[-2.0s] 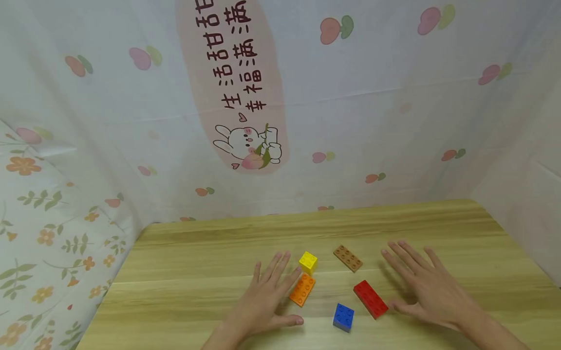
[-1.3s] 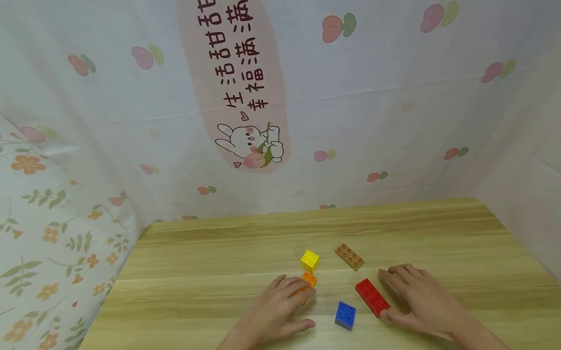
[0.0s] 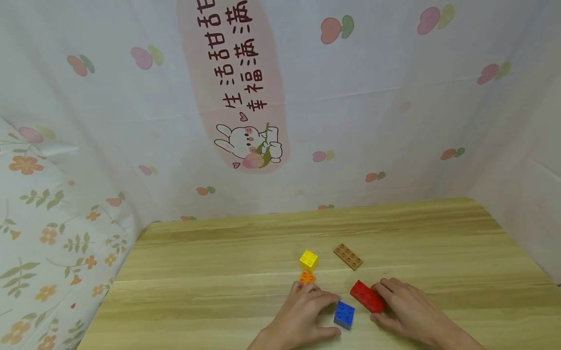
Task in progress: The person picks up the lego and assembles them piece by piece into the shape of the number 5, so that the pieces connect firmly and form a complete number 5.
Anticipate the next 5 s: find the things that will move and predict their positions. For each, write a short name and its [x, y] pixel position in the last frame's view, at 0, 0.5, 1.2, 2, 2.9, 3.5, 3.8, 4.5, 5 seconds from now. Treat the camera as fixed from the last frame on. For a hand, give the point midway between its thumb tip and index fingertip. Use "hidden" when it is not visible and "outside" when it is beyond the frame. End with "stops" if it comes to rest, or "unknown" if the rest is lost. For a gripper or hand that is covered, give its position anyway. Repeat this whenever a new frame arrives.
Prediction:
orange flat lego plate: [307, 279] [307, 279] [306, 287] [304, 287] [308, 300] [312, 305] stops
blue square lego brick: [345, 315] [345, 315] [345, 315] [345, 315] [345, 315] [345, 315] [343, 314] [337, 301] [332, 295]
left hand: [346, 319] [346, 314] [314, 294] [303, 294] [309, 303] [313, 307] stops
right hand: [374, 305] [374, 306] [374, 305] [373, 304] [359, 311] [347, 319] [345, 318] [340, 305] [336, 297]

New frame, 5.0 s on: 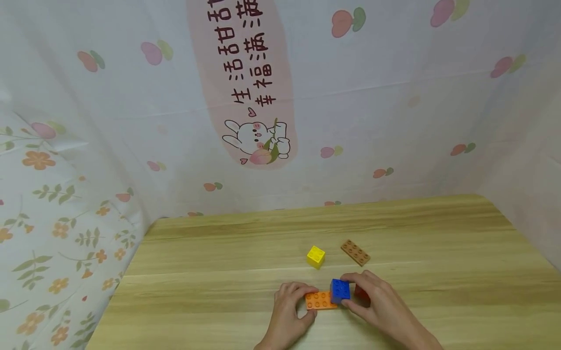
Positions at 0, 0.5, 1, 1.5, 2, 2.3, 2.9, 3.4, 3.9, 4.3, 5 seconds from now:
blue square lego brick: [340, 291] [337, 290] [334, 292] [331, 294] stops
right hand: [344, 292] [340, 293] [337, 295] [335, 297] [334, 298] [332, 299] [335, 296] stops

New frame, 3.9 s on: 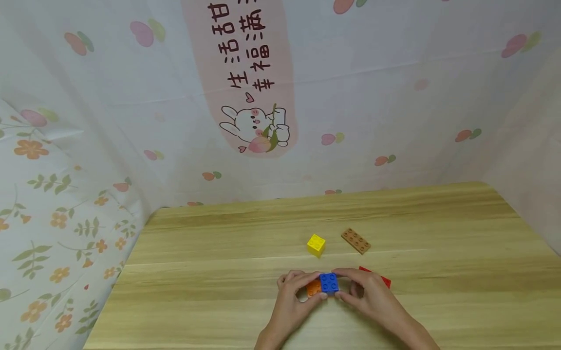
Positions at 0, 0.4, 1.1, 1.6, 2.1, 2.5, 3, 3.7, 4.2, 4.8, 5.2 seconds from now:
right hand: [336, 286] [337, 288] [337, 287] [338, 286] [339, 286] [340, 286] [341, 287] [340, 286] [366, 276] [376, 283] [380, 288]

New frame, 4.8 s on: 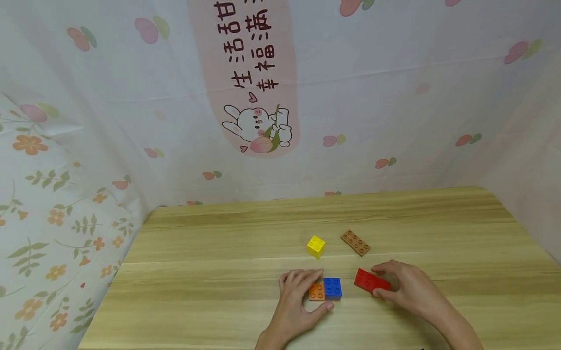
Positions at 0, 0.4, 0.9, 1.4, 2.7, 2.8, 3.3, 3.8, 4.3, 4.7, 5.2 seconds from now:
red long lego brick: [373, 282] [372, 283] [372, 282] [370, 282] [346, 276] [343, 278] [334, 283] [327, 281] [323, 283] stops
left hand: [332, 289] [332, 288] [331, 289] [330, 287] [328, 280] [330, 280] [330, 285] [323, 281] [318, 285] stops
right hand: [375, 285] [379, 290] [381, 291] [380, 290] [356, 280] [353, 282] [347, 285] [346, 283] [341, 284] stops

